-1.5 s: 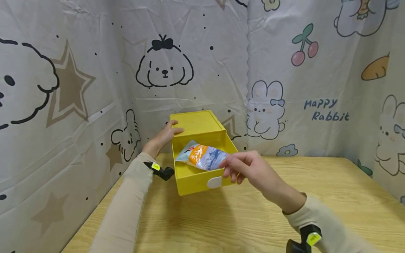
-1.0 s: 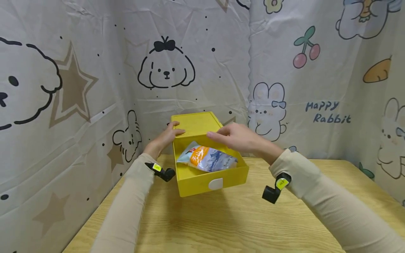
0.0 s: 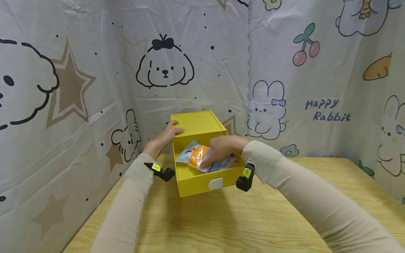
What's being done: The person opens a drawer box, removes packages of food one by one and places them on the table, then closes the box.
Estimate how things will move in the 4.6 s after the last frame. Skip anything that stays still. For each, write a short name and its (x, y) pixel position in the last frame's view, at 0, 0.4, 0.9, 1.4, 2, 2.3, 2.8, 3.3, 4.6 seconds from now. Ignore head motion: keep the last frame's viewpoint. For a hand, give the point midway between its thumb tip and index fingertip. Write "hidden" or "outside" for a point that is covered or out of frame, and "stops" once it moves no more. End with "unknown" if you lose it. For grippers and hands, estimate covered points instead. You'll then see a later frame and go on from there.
blue and orange food packet: (205, 158) (205, 157) (204, 157) (205, 153) (208, 151) (209, 148) (216, 148) (221, 149) (237, 140)
right hand: (206, 162) (204, 160) (203, 157) (202, 152) (205, 148) (206, 146) (213, 146) (217, 146) (232, 138)

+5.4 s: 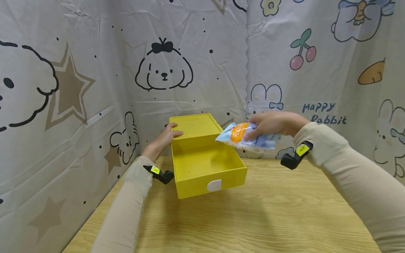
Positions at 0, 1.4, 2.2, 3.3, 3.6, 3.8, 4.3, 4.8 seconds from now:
blue and orange food packet: (248, 136) (262, 138) (268, 148) (275, 166) (277, 169) (279, 172) stops
right hand: (243, 133) (257, 134) (264, 145) (273, 160) (278, 163) (279, 168) stops

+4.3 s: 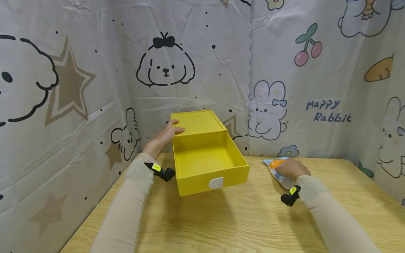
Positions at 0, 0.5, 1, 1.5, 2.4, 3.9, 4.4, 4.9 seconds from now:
right hand: (280, 167) (281, 169) (279, 170) (278, 171) (278, 170) (251, 157) (249, 161) (249, 162)

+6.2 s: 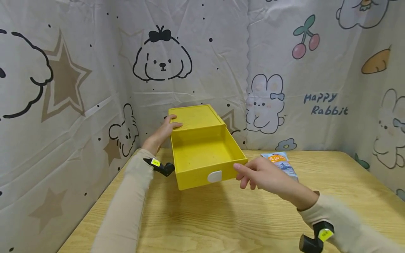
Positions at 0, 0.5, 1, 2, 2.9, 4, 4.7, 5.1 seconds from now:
right hand: (234, 173) (222, 177) (212, 178) (212, 171) (212, 168) (209, 165) stops

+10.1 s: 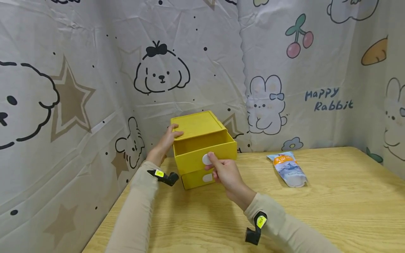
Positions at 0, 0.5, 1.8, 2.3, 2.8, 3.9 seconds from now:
right hand: (206, 159) (205, 157) (203, 153) (203, 151) (202, 149) (201, 146)

